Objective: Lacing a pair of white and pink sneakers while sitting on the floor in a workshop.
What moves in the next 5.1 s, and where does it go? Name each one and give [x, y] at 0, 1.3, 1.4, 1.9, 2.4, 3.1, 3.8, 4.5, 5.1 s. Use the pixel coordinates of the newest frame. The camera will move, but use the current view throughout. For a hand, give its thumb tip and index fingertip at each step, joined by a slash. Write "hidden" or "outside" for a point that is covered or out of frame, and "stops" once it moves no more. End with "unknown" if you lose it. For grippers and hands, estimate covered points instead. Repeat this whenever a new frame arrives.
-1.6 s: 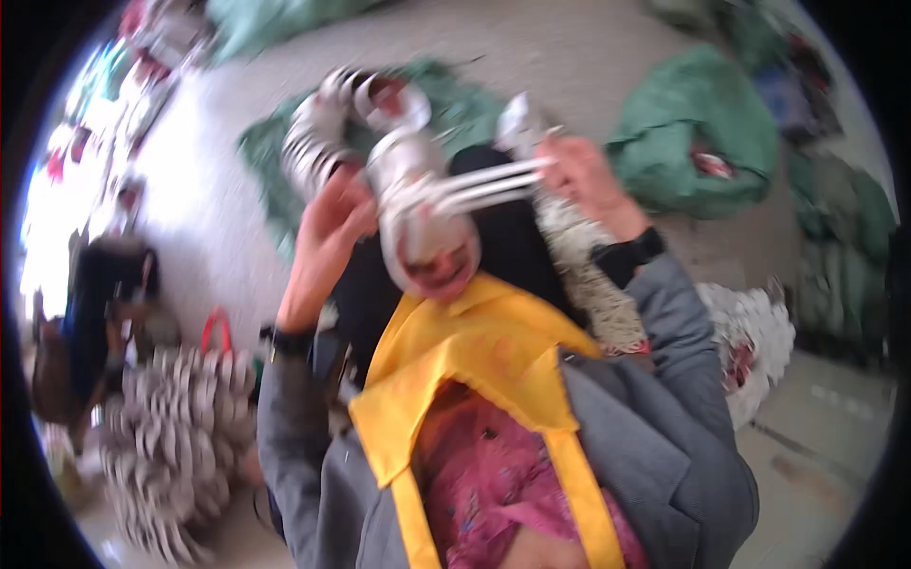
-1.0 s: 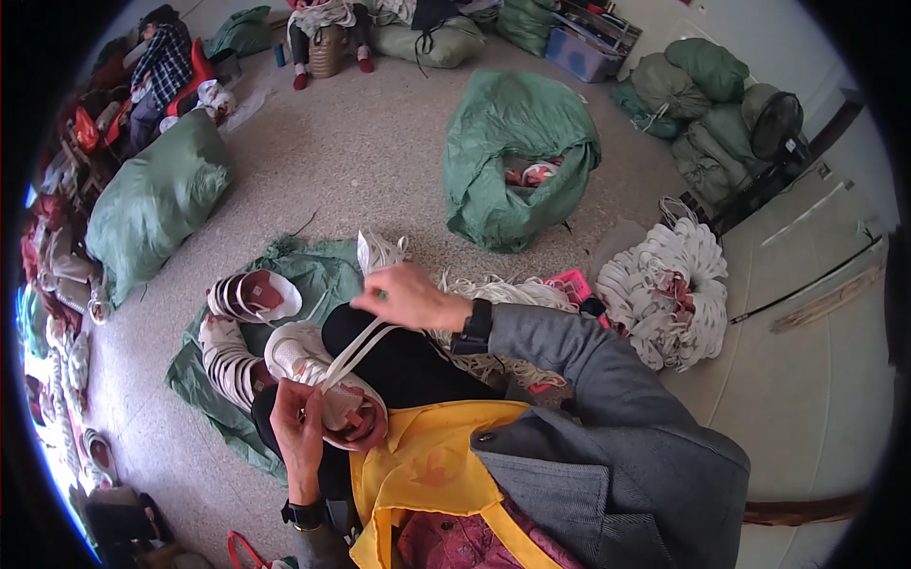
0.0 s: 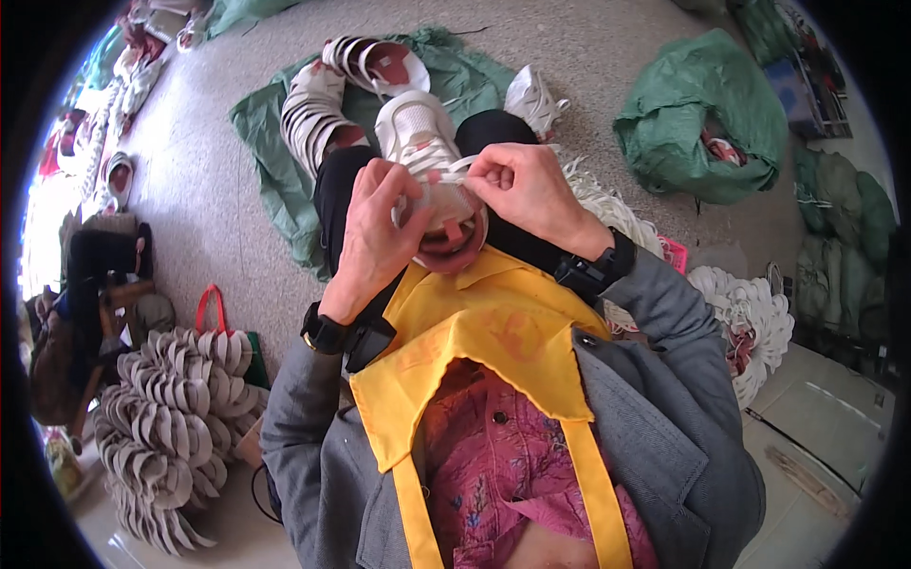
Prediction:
left hand: [422, 204]/[410, 191] [421, 183]/[423, 174] [420, 181]/[422, 173] [420, 179]/[414, 170] [331, 191]/[320, 193] [278, 240]/[270, 230] [367, 210]/[356, 207] [193, 289]/[189, 295] [165, 283]/[162, 284]
right hand: [470, 179]/[479, 174] [452, 168]/[453, 172] [448, 168]/[447, 173] [450, 166]/[456, 162] [477, 157]/[484, 147] [492, 167]/[488, 162] [515, 139]/[519, 135] [673, 158]/[669, 154] [651, 156]/[655, 162]

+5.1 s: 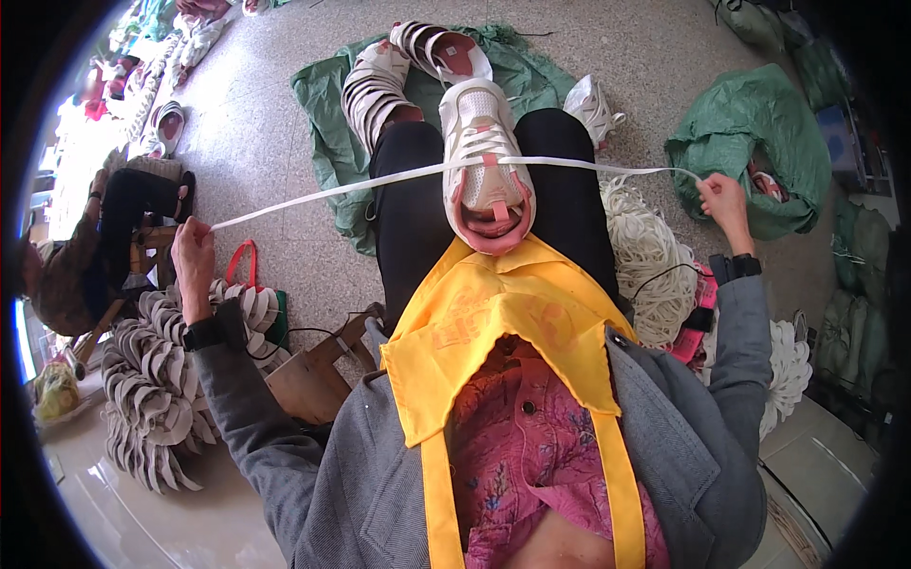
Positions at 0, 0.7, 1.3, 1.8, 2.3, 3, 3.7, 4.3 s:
left hand: [206, 225]/[202, 225] [403, 232]/[395, 230] [435, 179]/[427, 184] [440, 178]/[430, 181] [444, 167]/[435, 169] [457, 163]/[446, 163] [463, 190]/[449, 171] [456, 176]/[451, 164]
right hand: [699, 182]/[702, 189] [550, 177]/[545, 179] [530, 155]/[530, 152] [520, 159]/[526, 157] [523, 161]/[530, 159] [521, 160]/[527, 157] [525, 183]/[529, 161] [530, 177]/[523, 160]

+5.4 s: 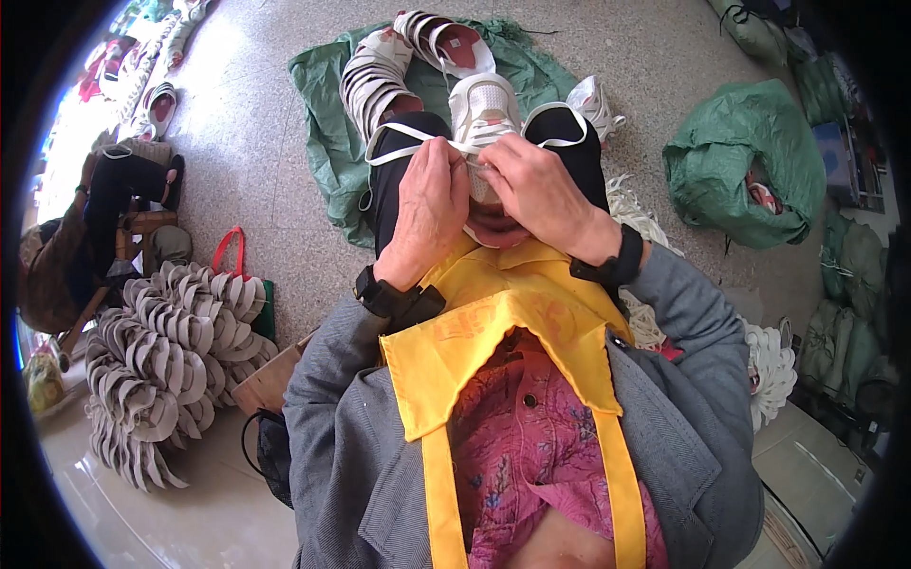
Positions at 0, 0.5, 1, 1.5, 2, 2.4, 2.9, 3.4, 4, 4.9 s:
white shoelace: [478, 139] [483, 147] [487, 128] [490, 154] stops
left hand: [460, 164]/[453, 158] [457, 162]/[449, 156] [508, 180]/[514, 165] [417, 153]/[411, 166] [387, 182]/[377, 184] [448, 148]/[444, 152] [449, 140]/[449, 157] [462, 154]/[435, 158] [466, 155]/[444, 140] [465, 160]/[457, 150]
right hand: [487, 177]/[489, 168] [523, 186]/[528, 179] [518, 192]/[530, 185] [579, 169]/[582, 185] [637, 183]/[636, 187] [555, 168]/[552, 164] [560, 186]/[566, 194] [565, 177]/[572, 182] [540, 147]/[539, 143] [557, 141]/[558, 134]

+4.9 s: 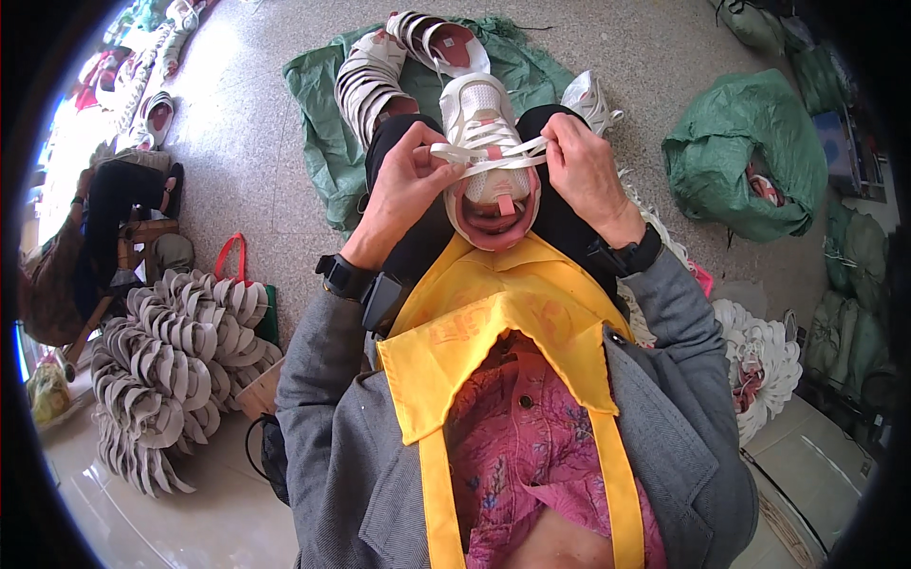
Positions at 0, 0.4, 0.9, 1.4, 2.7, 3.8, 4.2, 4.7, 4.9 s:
left hand: [459, 161]/[451, 151] [452, 161]/[433, 153] [426, 189]/[413, 188] [332, 227]/[324, 227] [441, 183]/[431, 188] [437, 178]/[427, 179] [445, 167]/[438, 168] stops
right hand: [552, 139]/[552, 132] [556, 160]/[566, 147] [579, 164]/[580, 156] [662, 188]/[661, 181] [565, 181]/[560, 182] [533, 163]/[537, 161] stops

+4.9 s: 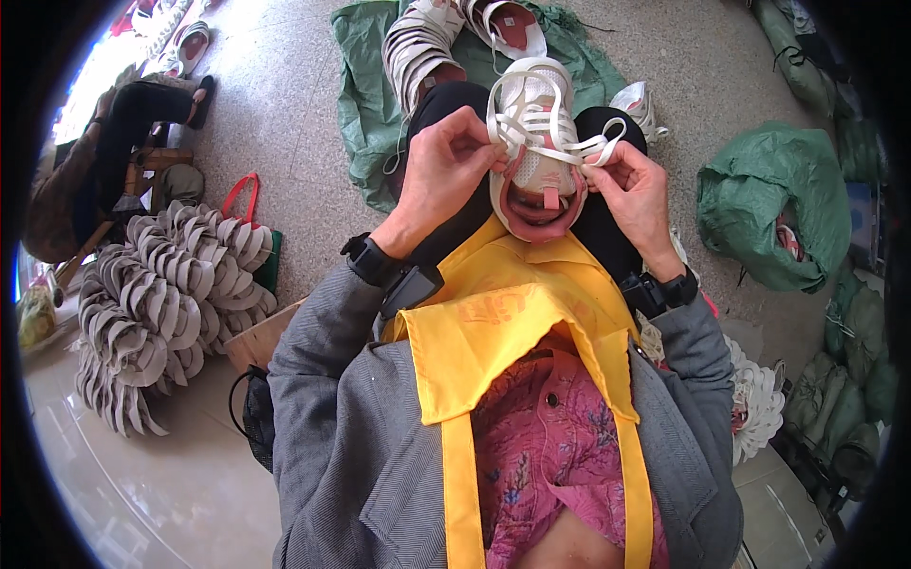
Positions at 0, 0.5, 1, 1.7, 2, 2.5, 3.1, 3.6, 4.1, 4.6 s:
left hand: [495, 146]/[489, 146] [504, 150]/[495, 146] [509, 152]/[503, 144] [515, 164]/[500, 154] [505, 168]/[499, 154] [501, 156]/[499, 145] [502, 152]/[499, 143] [496, 159]/[492, 147] [500, 159]/[496, 149] [504, 136]/[486, 140]
right hand: [588, 165]/[590, 162] [586, 166]/[589, 163] [585, 165]/[588, 162] [577, 162]/[587, 161] [585, 181]/[604, 171] [585, 178]/[583, 166] [541, 215]/[547, 208] [525, 169]/[533, 162] [565, 204]/[574, 205] [614, 171]/[617, 165]

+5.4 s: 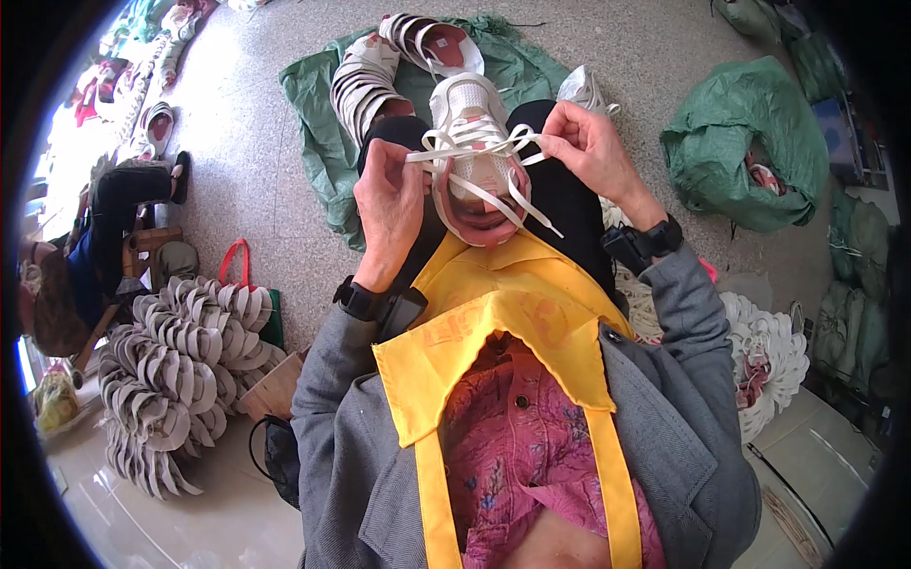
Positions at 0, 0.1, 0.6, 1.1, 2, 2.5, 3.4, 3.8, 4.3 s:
white and pink sneaker upper: [477, 159] [477, 160] [479, 161] [478, 161] [438, 164] [415, 158] [442, 149] [414, 146] [419, 33]
white shoelace: [477, 148] [477, 149] [476, 150] [476, 150] [409, 163] [370, 166] [396, 145] [369, 144] [320, 52]
left hand: [412, 157]/[408, 158] [409, 157]/[407, 157] [402, 154]/[400, 156] [409, 191]/[393, 188] [442, 235]/[431, 195] [401, 239]/[379, 180] [440, 209]/[424, 162] [408, 204]/[384, 153] [388, 102]/[325, 61]
right hand: [539, 138]/[548, 139] [539, 141]/[550, 141] [536, 141]/[549, 140] [543, 157]/[556, 148] [533, 157]/[540, 155] [489, 198]/[506, 168] [516, 149]/[516, 143] [463, 173]/[462, 172] [412, 125]/[418, 68]

